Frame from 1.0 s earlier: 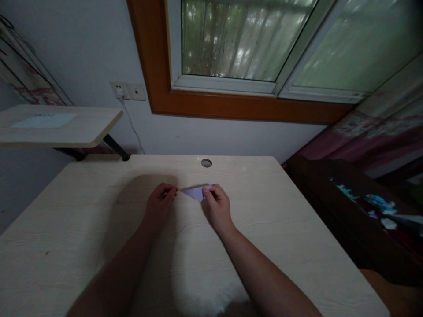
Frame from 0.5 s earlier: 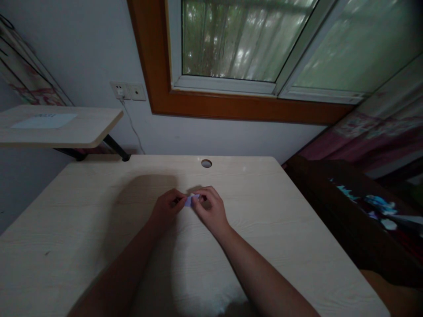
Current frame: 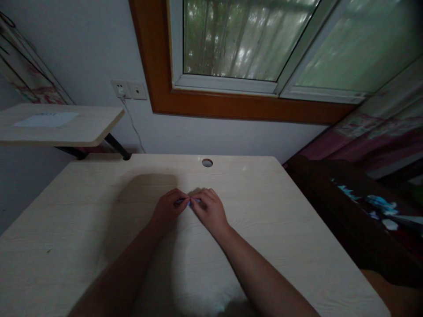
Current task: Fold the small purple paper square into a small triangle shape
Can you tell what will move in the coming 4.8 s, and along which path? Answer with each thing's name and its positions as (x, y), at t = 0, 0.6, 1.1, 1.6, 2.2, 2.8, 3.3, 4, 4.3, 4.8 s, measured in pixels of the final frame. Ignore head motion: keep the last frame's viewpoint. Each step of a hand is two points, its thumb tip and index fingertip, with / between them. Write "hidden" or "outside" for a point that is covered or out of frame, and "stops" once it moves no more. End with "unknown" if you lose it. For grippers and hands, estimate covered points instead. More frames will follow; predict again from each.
small folded purple paper: (189, 202) (191, 197) (193, 197) (197, 194) (194, 201) (193, 202) (193, 201) (196, 209) (195, 207) (196, 205)
left hand: (188, 200)/(189, 202) (185, 197)/(185, 199) (184, 196)/(184, 198) (177, 190)/(177, 190) (189, 201)/(190, 203) (187, 202)/(187, 205) (186, 200)/(186, 205) (187, 207)/(187, 211) (184, 205)/(184, 210) (179, 200)/(179, 205)
right hand: (193, 200)/(190, 200) (204, 191)/(202, 188) (203, 193)/(200, 196) (210, 190)/(207, 192) (200, 196)/(197, 197) (200, 197)/(198, 198) (204, 193)/(202, 191) (205, 203)/(202, 202) (207, 201)/(205, 201) (210, 202)/(208, 202)

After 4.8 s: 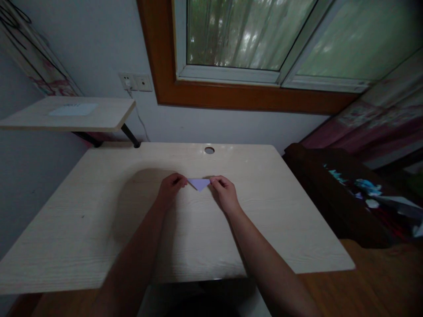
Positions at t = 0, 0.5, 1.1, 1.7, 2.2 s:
left hand: (185, 179)/(185, 183) (193, 184)/(194, 185) (192, 184)/(192, 186) (196, 190)/(197, 192) (191, 186)/(191, 189)
right hand: (212, 180)/(210, 181) (207, 182)/(206, 183) (206, 184)/(204, 183) (200, 191)/(197, 190) (214, 181)/(212, 182)

